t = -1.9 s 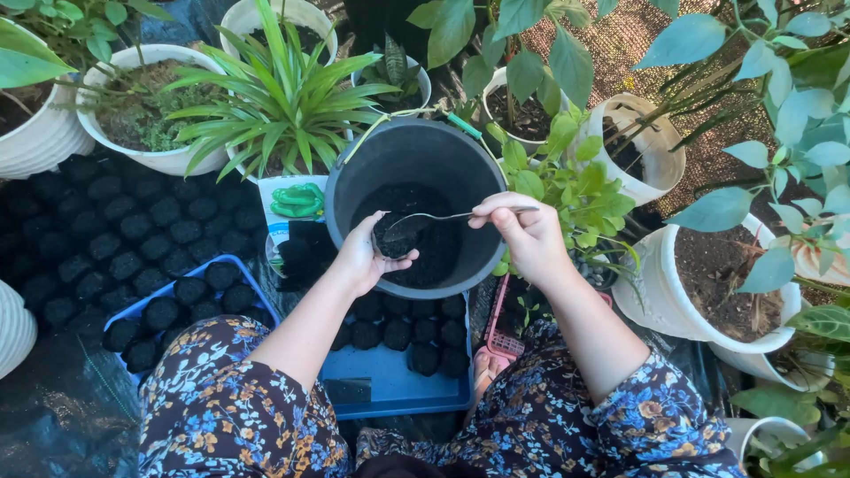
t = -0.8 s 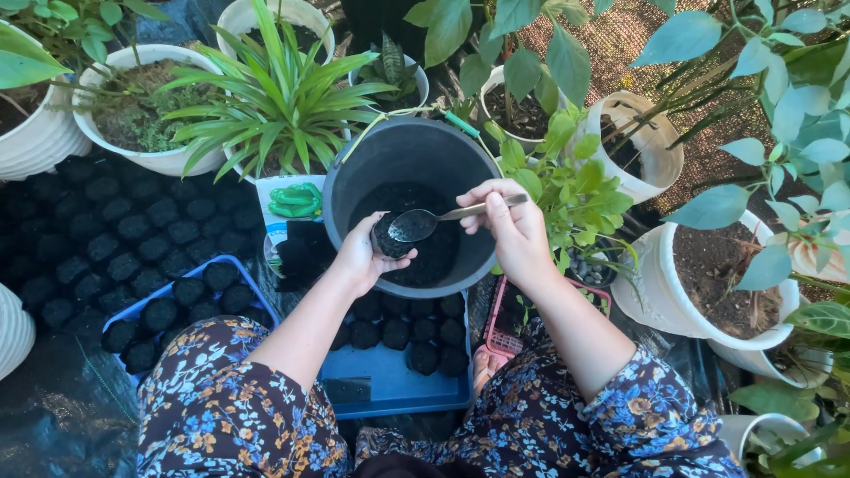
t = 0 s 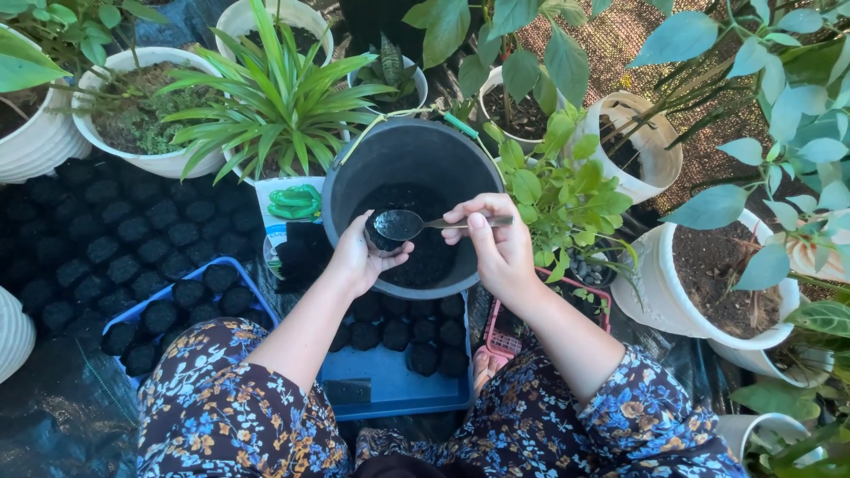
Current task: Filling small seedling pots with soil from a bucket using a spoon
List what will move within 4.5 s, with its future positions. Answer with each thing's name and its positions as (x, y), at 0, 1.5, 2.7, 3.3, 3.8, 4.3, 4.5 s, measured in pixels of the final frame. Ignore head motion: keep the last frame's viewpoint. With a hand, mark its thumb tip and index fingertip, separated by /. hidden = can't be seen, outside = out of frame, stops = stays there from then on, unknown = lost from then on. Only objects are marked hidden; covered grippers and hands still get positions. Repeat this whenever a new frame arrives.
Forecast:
metal spoon: (436, 223) (409, 236) (437, 228) (439, 226) hidden hidden hidden
soil-filled black seedling bag: (385, 234) (379, 219) (396, 246) (399, 248) (375, 218) (427, 198) (444, 198)
left hand: (373, 208)/(394, 218) (353, 203)/(371, 192) (381, 218)/(402, 215) (386, 219)/(409, 222) (349, 201)/(365, 205) (393, 188)/(417, 177) (420, 189)/(437, 178)
right hand: (478, 212)/(467, 206) (427, 265)/(407, 258) (483, 195)/(461, 192) (478, 184)/(460, 184) (473, 213)/(457, 212) (452, 216)/(459, 189) (431, 233)/(450, 188)

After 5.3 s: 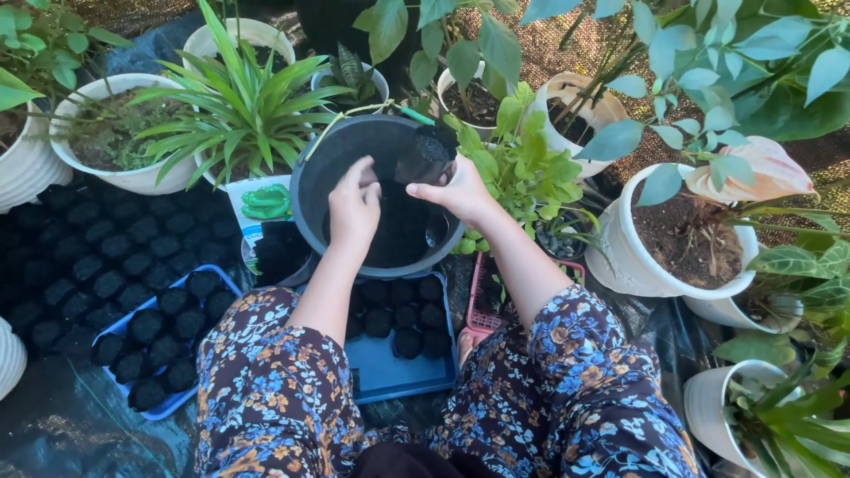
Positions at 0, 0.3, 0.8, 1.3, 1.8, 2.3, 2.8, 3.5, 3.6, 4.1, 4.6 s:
metal spoon: (433, 231) (441, 233) (434, 224) (425, 214) (416, 203) (399, 203) (392, 207) (385, 205) (383, 202) (387, 202) (394, 206)
soil-filled black seedling bag: (425, 158) (420, 172) (396, 215) (399, 277) (383, 333) (363, 309) (356, 307) (361, 304) (361, 304) (357, 326) (357, 326)
black plastic seedling bag: (355, 380) (355, 380) (355, 380) (355, 380) (355, 380) (355, 380) (355, 380) (355, 380) (355, 380) (355, 380) (342, 347)
left hand: (374, 187)/(369, 157) (387, 174)/(380, 146) (418, 236)/(399, 174) (409, 290)/(401, 239) (389, 368)/(384, 331) (379, 346)/(367, 318) (373, 351)/(369, 325) (384, 339)/(365, 324) (386, 337)/(366, 322) (371, 356)/(367, 332) (350, 361)/(356, 361)
right hand: (409, 193)/(420, 162) (406, 202)/(420, 172) (402, 239)/(398, 185) (433, 183)/(416, 184) (428, 202)/(410, 199) (427, 210)/(408, 205) (419, 220)/(402, 212) (412, 215)/(394, 206) (410, 213)/(393, 203) (412, 204)/(396, 199) (412, 204)/(395, 198)

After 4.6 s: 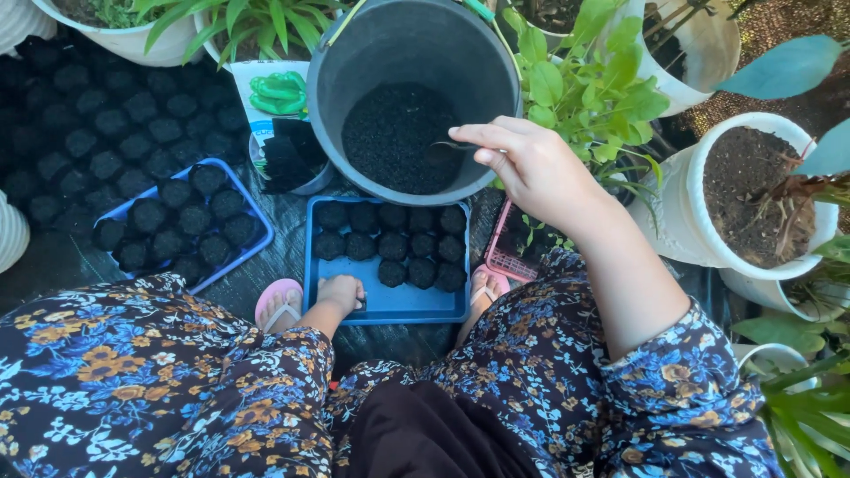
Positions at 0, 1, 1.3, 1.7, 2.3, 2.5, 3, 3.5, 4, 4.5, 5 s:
metal spoon: (452, 145) hidden hidden hidden (489, 148) (484, 152) (492, 186) (499, 213) (505, 235) (511, 222) hidden
black plastic seedling bag: (356, 300) (366, 162) (360, 150) (390, 158) (386, 169) (375, 173) (398, 183) (406, 229) (410, 257) stops
left hand: (357, 300)/(363, 301) (378, 168)/(377, 153) (378, 154)/(378, 143) (394, 164)/(382, 143) (378, 181)/(383, 162) (361, 169)/(363, 165) (367, 179)/(399, 179) (382, 244)/(394, 249) (377, 265)/(376, 271) (358, 274)/(374, 266) (404, 296)/(394, 262)
right hand: (478, 145)/(454, 133) (461, 133)/(446, 140) (426, 165)/(412, 136) (412, 158)/(403, 160) (402, 194)/(411, 200) (396, 198)/(400, 205) (437, 193)/(427, 200) (444, 246)/(426, 251) (441, 274)/(430, 278) (437, 256)/(441, 270) (439, 263)/(434, 272)

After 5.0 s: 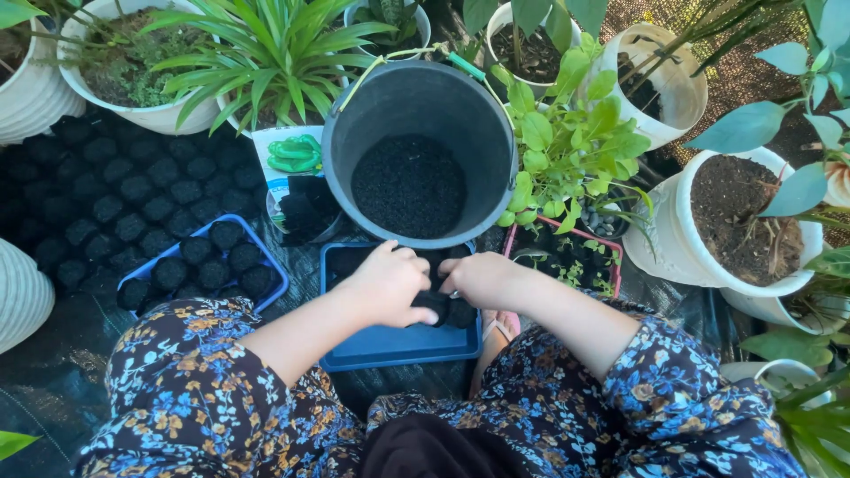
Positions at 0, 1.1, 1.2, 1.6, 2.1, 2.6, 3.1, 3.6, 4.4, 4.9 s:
black plastic seedling bag: (436, 283) (416, 219) (411, 221) (415, 205) (418, 190) (414, 169) (385, 149) (393, 153) (406, 169) (402, 176)
left hand: (431, 321)/(419, 292) (394, 186)/(415, 186) (389, 186)/(412, 187) (380, 174)/(406, 169) (388, 161)/(413, 161) (391, 138)/(417, 134) (353, 120)/(377, 114) (365, 119)/(394, 102) (379, 132)/(409, 125) (382, 145)/(410, 136)
right hand: (460, 289)/(456, 298) (441, 223)/(420, 220) (430, 229)/(420, 219) (434, 216)/(429, 203) (427, 204)/(429, 192) (427, 176)/(417, 163) (479, 114)/(462, 107) (422, 174)/(429, 188) (413, 203)/(410, 195) (446, 194)/(438, 204)

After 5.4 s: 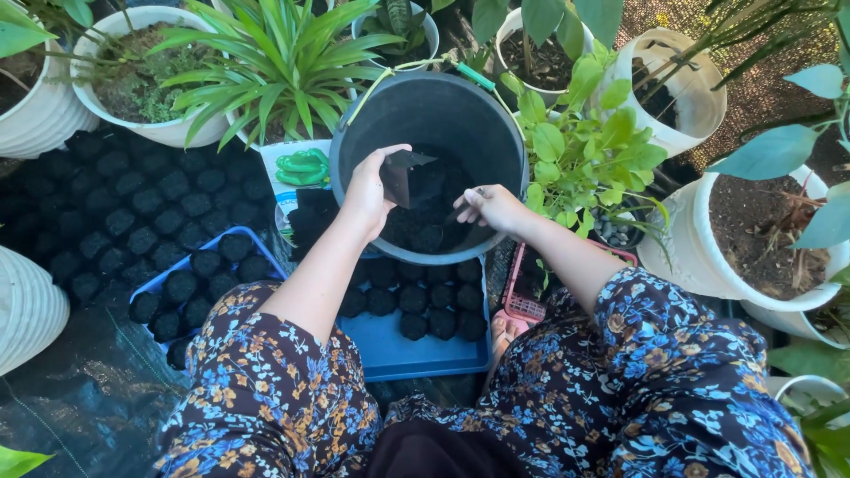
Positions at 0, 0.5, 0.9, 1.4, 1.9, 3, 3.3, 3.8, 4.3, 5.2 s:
metal spoon: (449, 219) (453, 210) (490, 167) (437, 184) (447, 182) (441, 184) (501, 130) hidden hidden (459, 221)
black plastic seedling bag: (406, 177) (400, 174) (396, 169) (410, 184) (414, 190) (407, 184) (387, 173) (392, 170) (398, 172) (399, 186)
left hand: (382, 149)/(408, 140) (376, 148)/(402, 137) (363, 144)/(387, 132) (392, 154)/(414, 153) (398, 161)/(426, 156) (394, 155)/(407, 157) (363, 147)/(375, 149) (366, 153)/(395, 156) (375, 150)/(392, 154) (376, 158)/(398, 148)
right hand: (468, 190)/(457, 205) (478, 174)/(463, 193) (553, 118)/(523, 138) (457, 210)/(445, 197) (480, 199)/(464, 192) (474, 197)/(460, 189) (554, 126)/(522, 129) (447, 201)/(442, 202) (432, 215)/(429, 221) (474, 202)/(459, 211)

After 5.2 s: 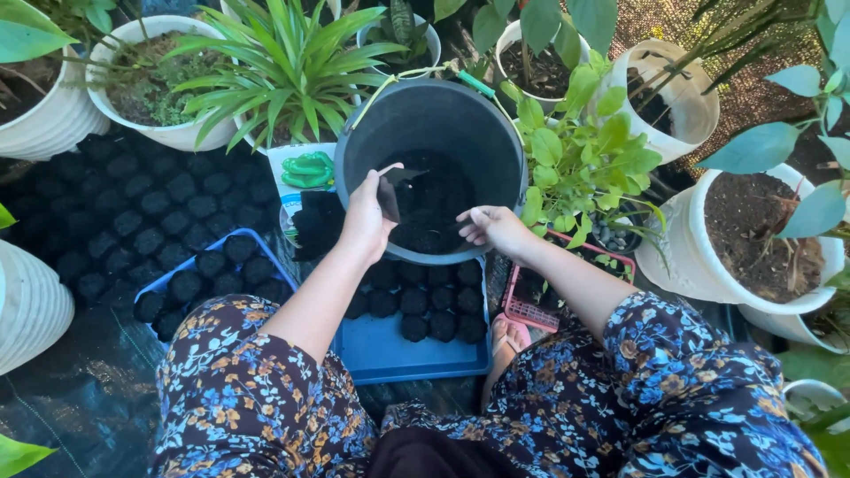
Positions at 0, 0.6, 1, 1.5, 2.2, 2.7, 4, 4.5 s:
metal spoon: (460, 227) (464, 227) (462, 230) (460, 218) (478, 183) (435, 210) (448, 187) (447, 192)
left hand: (377, 165)/(399, 154) (377, 163)/(400, 153) (376, 161)/(398, 151) (373, 158)/(386, 157) (389, 175)/(410, 164) (395, 170)/(422, 161) (396, 175)/(427, 167) (387, 168)/(404, 168)
right hand: (475, 208)/(460, 217) (490, 202)/(474, 214) (489, 204)/(474, 216) (498, 190)/(479, 201) (542, 143)/(512, 158) (447, 217)/(429, 213) (481, 195)/(461, 200) (478, 194)/(464, 200)

